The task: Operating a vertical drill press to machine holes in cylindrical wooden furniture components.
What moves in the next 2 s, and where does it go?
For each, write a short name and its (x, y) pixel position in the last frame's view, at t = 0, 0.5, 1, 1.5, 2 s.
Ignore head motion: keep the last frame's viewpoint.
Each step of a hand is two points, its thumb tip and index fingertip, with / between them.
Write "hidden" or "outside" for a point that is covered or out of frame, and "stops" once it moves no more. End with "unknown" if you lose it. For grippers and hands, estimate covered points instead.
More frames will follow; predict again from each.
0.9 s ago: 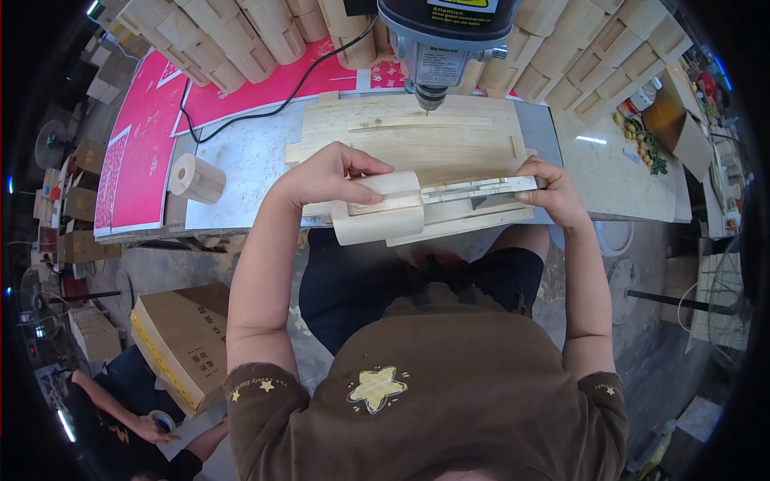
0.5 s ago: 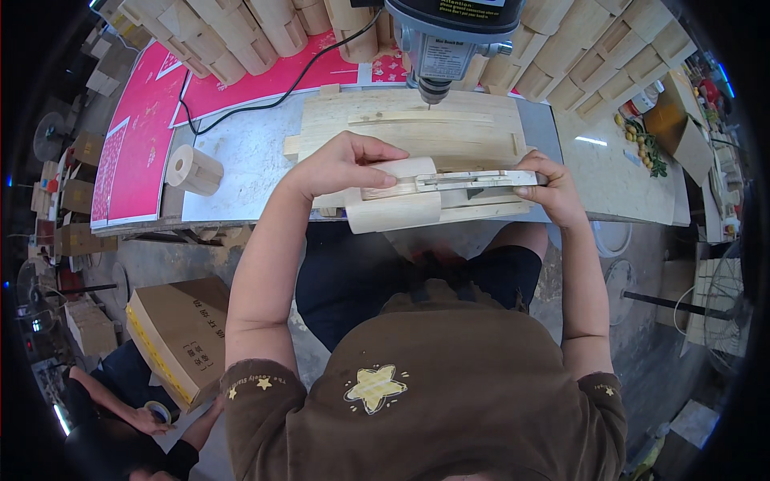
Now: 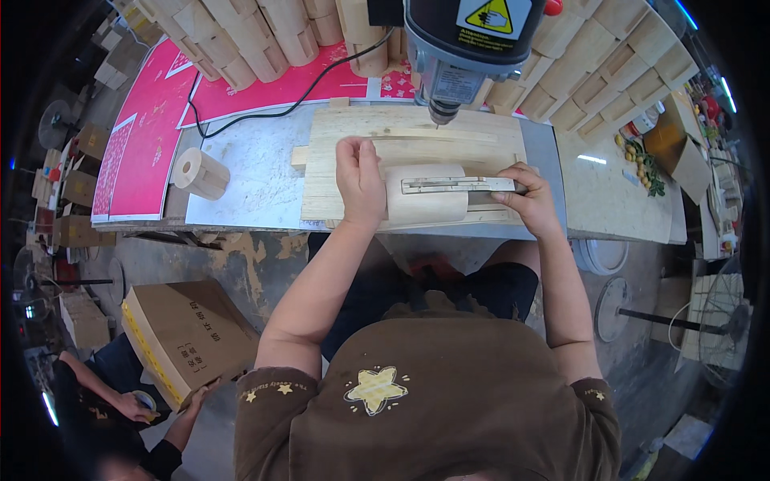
slotted wooden cylinder: (425, 195) (414, 148) (409, 149) stops
long narrow wooden drilling jig: (462, 185) (449, 135) stops
drill press feed lever with red knob: (552, 7) (552, 7) (543, 4) (527, 121) (523, 106)
left hand: (364, 145)/(377, 146) (401, 189)/(383, 148) (385, 180)/(379, 157) stops
right hand: (493, 196)/(494, 179) (480, 152)/(484, 135) (544, 7)/(537, 1) (517, 131)/(521, 127) (517, 111)/(523, 101)

